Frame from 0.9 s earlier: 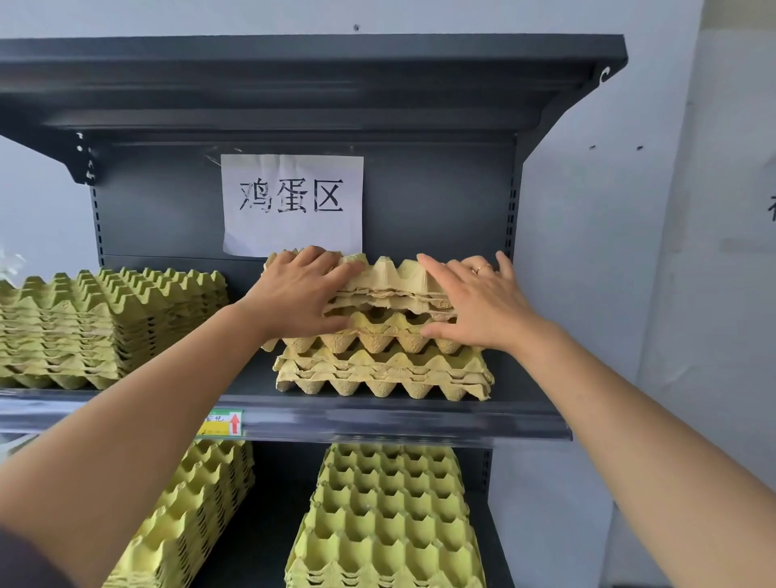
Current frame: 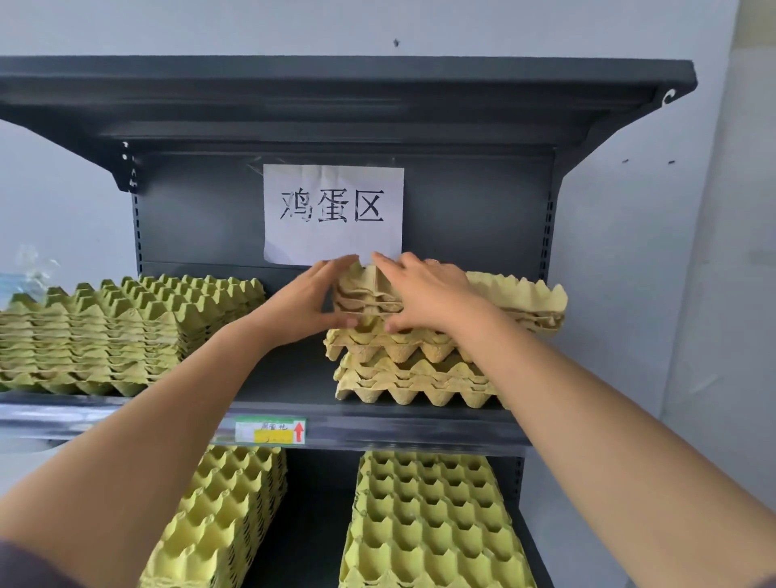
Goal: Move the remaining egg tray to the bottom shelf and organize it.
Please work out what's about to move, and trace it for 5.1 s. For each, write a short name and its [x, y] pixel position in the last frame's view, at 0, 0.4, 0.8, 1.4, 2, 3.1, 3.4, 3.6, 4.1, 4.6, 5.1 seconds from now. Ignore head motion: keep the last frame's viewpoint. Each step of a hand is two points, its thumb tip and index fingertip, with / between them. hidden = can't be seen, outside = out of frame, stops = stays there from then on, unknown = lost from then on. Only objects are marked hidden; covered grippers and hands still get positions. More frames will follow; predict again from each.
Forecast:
small stack of beige egg trays: [439, 295] [434, 275] [403, 260] [399, 289] [449, 298] [456, 305] [454, 306] [452, 309] [450, 309] [444, 311] [443, 315]
left hand: [361, 321]/[358, 252] [339, 310]/[335, 232] [374, 288]/[377, 239] [343, 306]/[349, 263] [420, 329]/[412, 291] [407, 350]/[411, 311] [417, 332]/[406, 318] [420, 338]/[408, 328] [428, 312]/[413, 324] [381, 315]/[368, 298] [370, 306]/[369, 319]
right hand: [380, 325]/[374, 248] [415, 314]/[411, 244] [482, 314]/[460, 254] [428, 306]/[432, 268] [490, 321]/[489, 290] [489, 353]/[493, 313] [486, 347]/[493, 326] [488, 349]/[490, 328] [488, 332]/[491, 319] [524, 306]/[527, 298] [532, 288]/[530, 320]

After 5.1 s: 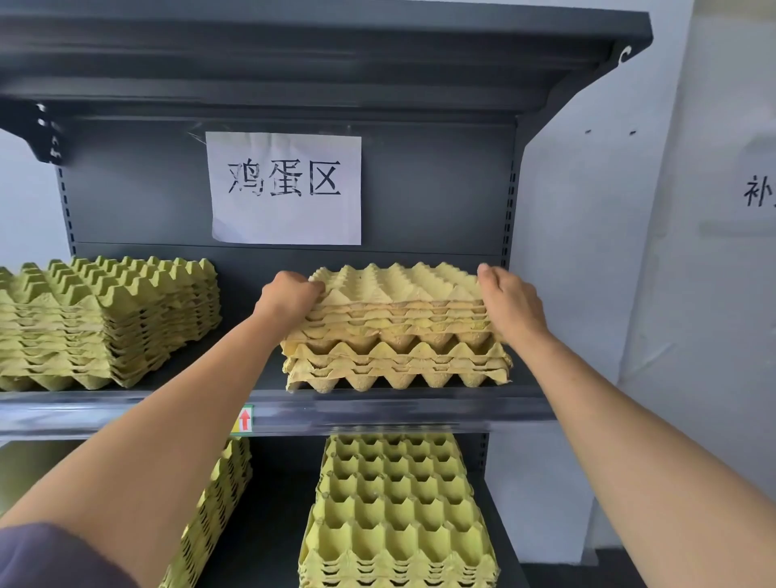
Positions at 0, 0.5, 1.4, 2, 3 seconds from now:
left hand: [318, 284]/[318, 298] [325, 272]/[332, 288] [398, 348]/[381, 298] [404, 348]/[390, 295] [425, 292]/[426, 245]
right hand: [486, 262]/[484, 295] [485, 278]/[481, 291] [432, 311]/[443, 320] [446, 312]/[456, 321] [456, 289]/[465, 256]

